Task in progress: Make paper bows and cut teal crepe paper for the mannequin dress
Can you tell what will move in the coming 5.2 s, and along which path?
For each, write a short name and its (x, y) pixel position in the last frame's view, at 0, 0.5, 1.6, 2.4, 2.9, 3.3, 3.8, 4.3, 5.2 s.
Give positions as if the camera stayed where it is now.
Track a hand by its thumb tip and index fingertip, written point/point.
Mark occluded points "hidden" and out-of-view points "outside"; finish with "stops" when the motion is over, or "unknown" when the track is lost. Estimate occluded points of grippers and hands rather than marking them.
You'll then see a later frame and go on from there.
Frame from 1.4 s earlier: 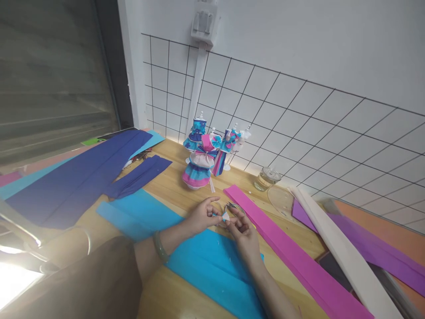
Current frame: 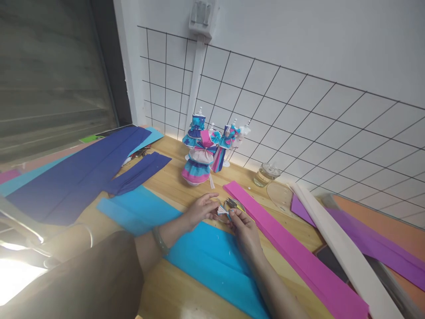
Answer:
small white and teal paper bow: (224, 212) (225, 214) (210, 203) (193, 182) stops
left hand: (221, 205)/(221, 196) (226, 213)/(224, 201) (188, 175)/(190, 173) (189, 176)/(191, 176) (188, 176)/(192, 176) (189, 176)/(192, 177) (190, 176)/(193, 177) (196, 181)/(195, 178) (198, 184)/(196, 178)
right hand: (231, 212)/(229, 213) (226, 215)/(225, 216) (215, 201)/(213, 200) (197, 182)/(197, 181) (198, 181)/(198, 179) (198, 182)/(197, 180) (200, 182)/(199, 180) stops

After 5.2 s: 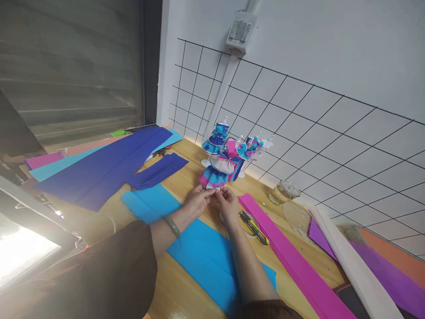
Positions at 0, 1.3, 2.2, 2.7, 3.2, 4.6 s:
right hand: (217, 190)/(217, 189) (215, 190)/(213, 187) (217, 190)/(214, 189) (223, 187)/(223, 182) (219, 189)/(223, 181) (218, 190)/(220, 183)

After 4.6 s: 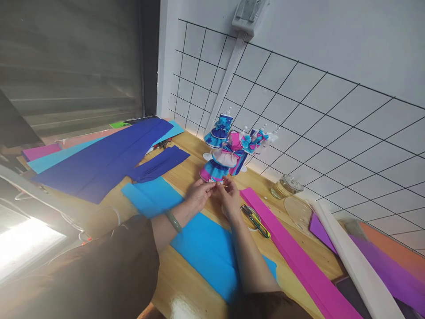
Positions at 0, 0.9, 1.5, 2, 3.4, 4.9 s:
left hand: (216, 183)/(217, 178) (214, 183)/(212, 182) (203, 178)/(206, 177) (203, 177)/(206, 177) (217, 184)/(215, 178) (214, 182)/(213, 180)

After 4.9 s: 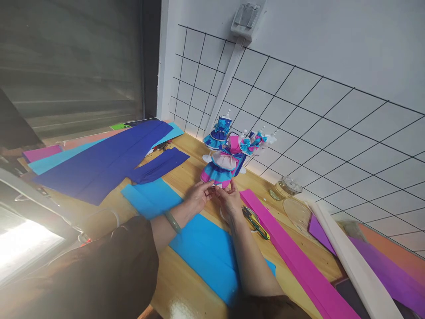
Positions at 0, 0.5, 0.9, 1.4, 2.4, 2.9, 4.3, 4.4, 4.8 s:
mini mannequin in pink, white and teal tiered dress: (223, 163) (223, 163) (223, 163) (223, 162) (224, 161) (243, 161) (274, 165) stops
left hand: (213, 183)/(213, 182) (214, 183)/(213, 181) (213, 182)/(213, 180) (200, 173)/(210, 177) (197, 173)/(209, 180) (201, 173)/(214, 180) (213, 177)/(219, 186) stops
right hand: (218, 187)/(228, 175) (219, 186)/(228, 175) (220, 186)/(227, 174) (229, 183)/(237, 176) (247, 130)/(245, 136) (267, 126)/(266, 132) (299, 144)/(297, 144) (299, 143)/(298, 143) (300, 144)/(297, 148)

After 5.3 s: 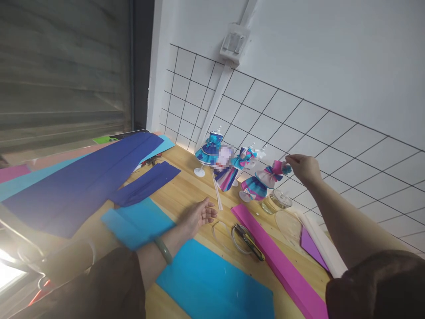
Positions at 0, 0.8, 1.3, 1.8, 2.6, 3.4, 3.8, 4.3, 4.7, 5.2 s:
mini mannequin in pink, white and teal tiered dress: (264, 180) (262, 178) (252, 187) (235, 191) (229, 172) (218, 173) stops
left hand: (208, 198)/(213, 206) (208, 199)/(214, 206) (222, 212)/(228, 212) (210, 197)/(218, 196) (200, 198)/(203, 202) (209, 204)/(211, 211) (209, 204)/(211, 210) (213, 209)/(216, 217) (218, 212)/(218, 219) (232, 235)/(230, 237)
right hand: (287, 161)/(285, 164) (287, 154)/(283, 155) (281, 155)/(276, 155) (268, 161)/(262, 160) (258, 142)/(251, 143) (238, 145)/(236, 143) (257, 159)/(255, 158) (256, 259)/(248, 257) (265, 270)/(261, 267) (253, 287)/(254, 287)

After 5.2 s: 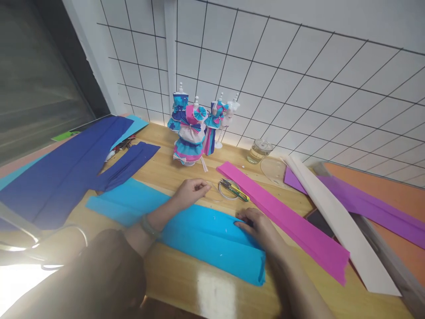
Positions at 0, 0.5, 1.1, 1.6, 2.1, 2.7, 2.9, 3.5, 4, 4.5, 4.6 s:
wide teal crepe paper sheet: (183, 228) (183, 228) (183, 228) (183, 228) (183, 228) (188, 227) (188, 226) (187, 219) (188, 226) (191, 230) (192, 230)
left hand: (211, 188)/(211, 191) (213, 215)/(212, 213) (216, 213)/(210, 212) (215, 212)/(209, 211) (215, 211)/(209, 211) (216, 208)/(209, 212) (216, 208)/(210, 211) (200, 198)/(201, 201) (201, 203)/(202, 207) (205, 213)/(206, 213) (205, 216)/(208, 216)
right hand: (237, 222)/(239, 222) (238, 215)/(234, 219) (238, 211)/(239, 221) (238, 211)/(245, 223) (238, 211)/(245, 223) (240, 210)/(242, 222) (243, 210)/(242, 218) (254, 206)/(250, 202) (250, 203)/(249, 195) (235, 221)/(234, 205) (225, 224)/(223, 211)

